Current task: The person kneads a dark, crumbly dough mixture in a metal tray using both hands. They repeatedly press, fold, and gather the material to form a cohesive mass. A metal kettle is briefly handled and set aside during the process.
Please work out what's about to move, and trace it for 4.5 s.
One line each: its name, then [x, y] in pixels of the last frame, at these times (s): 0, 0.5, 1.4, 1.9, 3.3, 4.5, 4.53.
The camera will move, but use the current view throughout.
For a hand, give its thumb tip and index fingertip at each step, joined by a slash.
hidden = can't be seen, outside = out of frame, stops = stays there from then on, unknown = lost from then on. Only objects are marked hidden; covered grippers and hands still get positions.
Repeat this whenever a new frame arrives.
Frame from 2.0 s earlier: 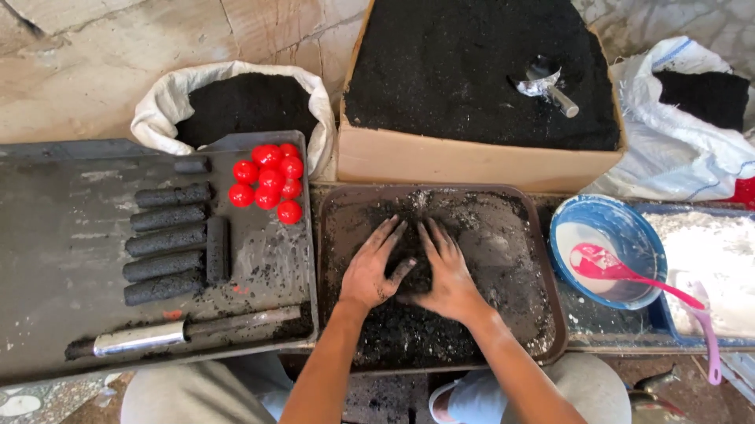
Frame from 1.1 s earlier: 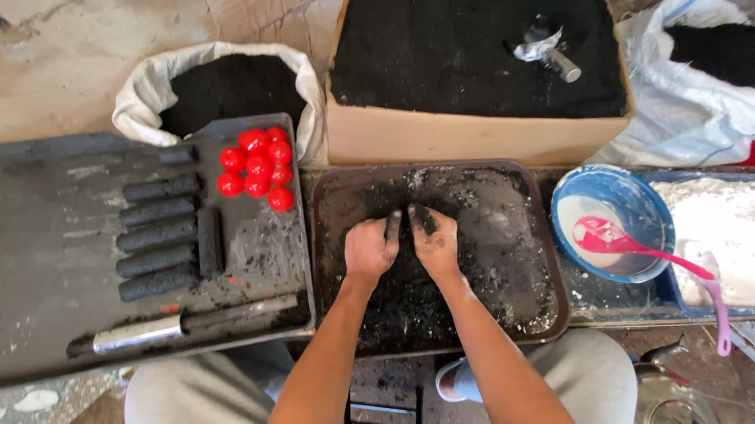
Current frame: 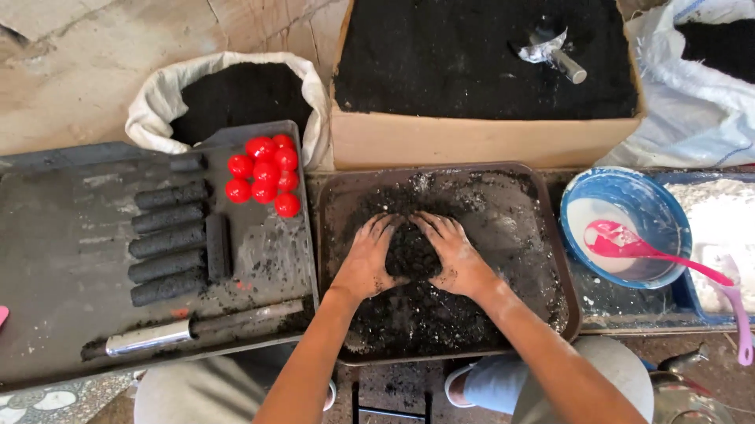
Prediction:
dark crumbly dough: [412, 271] [414, 269] [397, 264] [400, 265] [410, 269] [432, 269] [431, 271]
left hand: [410, 285]/[401, 222] [397, 266]/[397, 236] [370, 215]/[365, 203] [377, 218]/[378, 209] [415, 272]/[409, 217] [427, 304]/[425, 244] [426, 299]/[424, 248]
right hand: [427, 278]/[411, 218] [420, 246]/[425, 216] [423, 232]/[436, 218] [421, 230]/[424, 217] [405, 272]/[412, 225] [449, 297]/[441, 251] [446, 298]/[440, 254]

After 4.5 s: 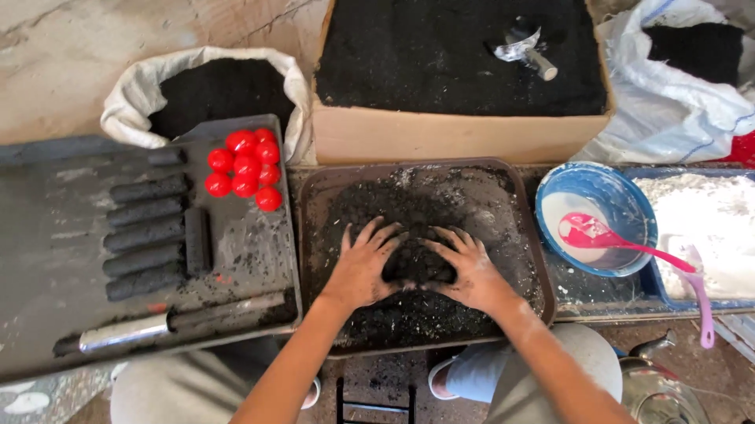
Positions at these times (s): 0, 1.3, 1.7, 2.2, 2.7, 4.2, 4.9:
dark crumbly dough: [410, 261] [399, 262] [400, 261] [410, 261] [392, 260] [407, 268] [404, 266]
left hand: [406, 289]/[403, 240] [387, 249]/[388, 215] [388, 252]/[394, 227] [406, 256]/[400, 232] [391, 236]/[356, 183] [379, 333]/[374, 241] [380, 284]/[387, 240]
right hand: [425, 288]/[419, 245] [413, 259]/[410, 226] [409, 258]/[409, 226] [425, 251]/[422, 230] [386, 263]/[405, 185] [443, 317]/[449, 232] [412, 278]/[411, 229]

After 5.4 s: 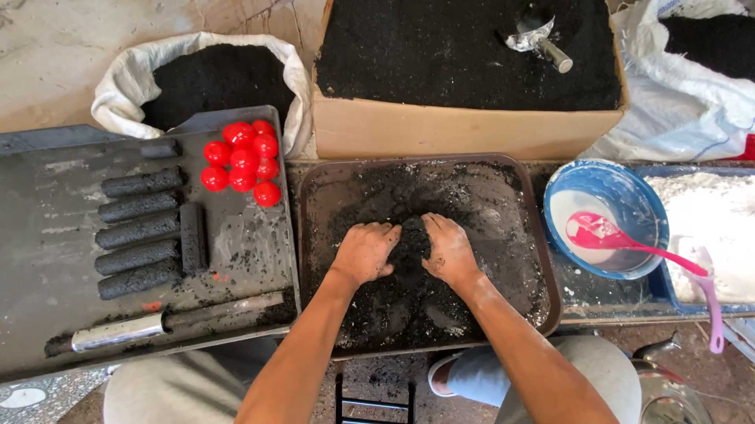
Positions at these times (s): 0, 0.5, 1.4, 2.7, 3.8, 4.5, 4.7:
dark crumbly dough: [408, 254] [408, 256] [386, 242] [398, 248] [404, 248] [397, 250] [399, 253]
left hand: [390, 266]/[395, 236] [384, 265]/[393, 227] [370, 225]/[364, 200] [396, 213]/[380, 172] [404, 217]/[402, 212] [391, 218]/[384, 214] [393, 226]/[381, 204]
right hand: [421, 260]/[423, 218] [424, 256]/[419, 224] [384, 214]/[382, 186] [395, 207]/[407, 173] [413, 213]/[411, 209] [411, 212]/[412, 198] [410, 211]/[411, 201]

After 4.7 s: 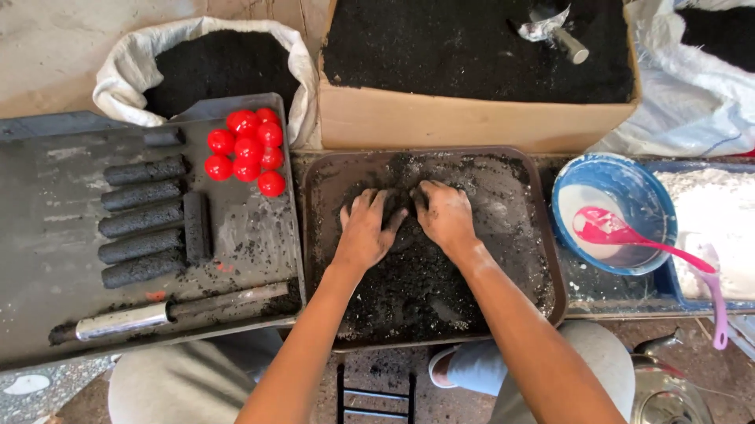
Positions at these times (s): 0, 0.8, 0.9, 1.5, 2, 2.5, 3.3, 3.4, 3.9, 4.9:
dark crumbly dough: [407, 245] [405, 245] [405, 243] [413, 249] [411, 264] [413, 255] [403, 247] [404, 248] [407, 249] [418, 253]
left hand: [402, 217]/[390, 195] [385, 259]/[393, 213] [384, 258]/[393, 211] [395, 250]/[391, 207] [397, 299]/[404, 278] [383, 266]/[393, 239] [387, 245]/[390, 203] [389, 244]/[393, 207] [391, 238]/[394, 211] [408, 232]/[403, 214]
right hand: [418, 202]/[419, 193] [422, 249]/[416, 213] [422, 243]/[418, 209] [441, 249]/[434, 203] [436, 300]/[418, 275] [434, 258]/[434, 243] [416, 231]/[415, 196] [418, 226]/[415, 196] [417, 214]/[424, 185] [434, 209]/[429, 218]

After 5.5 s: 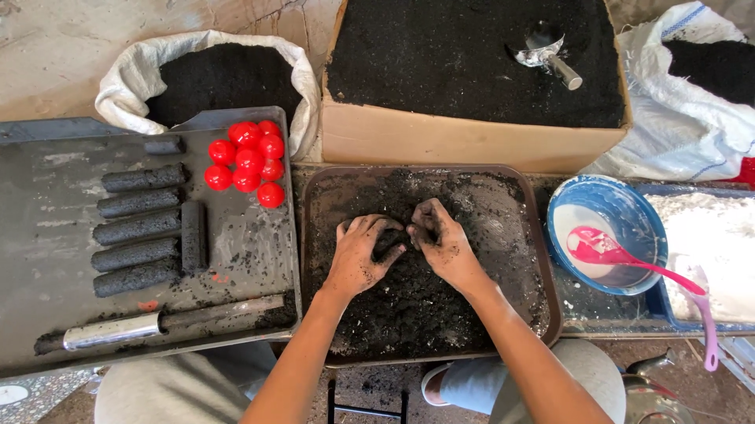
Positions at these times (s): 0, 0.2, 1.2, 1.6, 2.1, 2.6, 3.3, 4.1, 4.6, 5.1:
dark crumbly dough: [403, 271] [404, 270] [402, 260] [400, 260] [403, 277] [404, 273] [418, 262] [409, 259] [411, 266] [409, 282]
left hand: [402, 245]/[396, 226] [404, 244]/[395, 225] [389, 248]/[393, 218] [391, 239]/[387, 235] [397, 296]/[400, 277] [388, 279]/[392, 262] [419, 296]/[381, 206] [403, 270]/[400, 239] [387, 271]/[393, 234] [404, 337]/[410, 239]
right hand: [414, 227]/[413, 220] [417, 232]/[415, 226] [411, 254]/[414, 226] [410, 238]/[411, 216] [414, 291]/[406, 272] [417, 261]/[412, 255] [419, 285]/[453, 213] [417, 246]/[427, 211] [432, 259]/[431, 218] [402, 328]/[409, 242]

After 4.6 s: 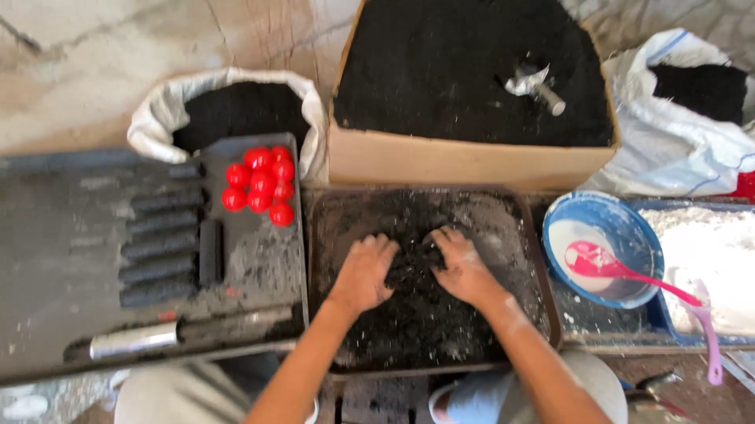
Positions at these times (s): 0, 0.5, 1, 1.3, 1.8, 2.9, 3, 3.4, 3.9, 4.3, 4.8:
left hand: [390, 282]/[395, 247] [406, 344]/[411, 250] [390, 293]/[393, 246] [392, 292]/[396, 253] [382, 292]/[386, 250] [398, 277]/[395, 248] [394, 273]/[393, 246] [398, 258]/[394, 249] [404, 258]/[391, 229] [417, 342]/[405, 247] [386, 291]/[396, 247]
right hand: [433, 271]/[432, 232] [404, 335]/[409, 254] [411, 278]/[412, 246] [414, 274]/[413, 250] [424, 291]/[422, 251] [406, 253]/[406, 247] [407, 248]/[408, 247] [414, 224]/[414, 248] [409, 242]/[417, 234] [410, 323]/[417, 246] [425, 279]/[416, 240]

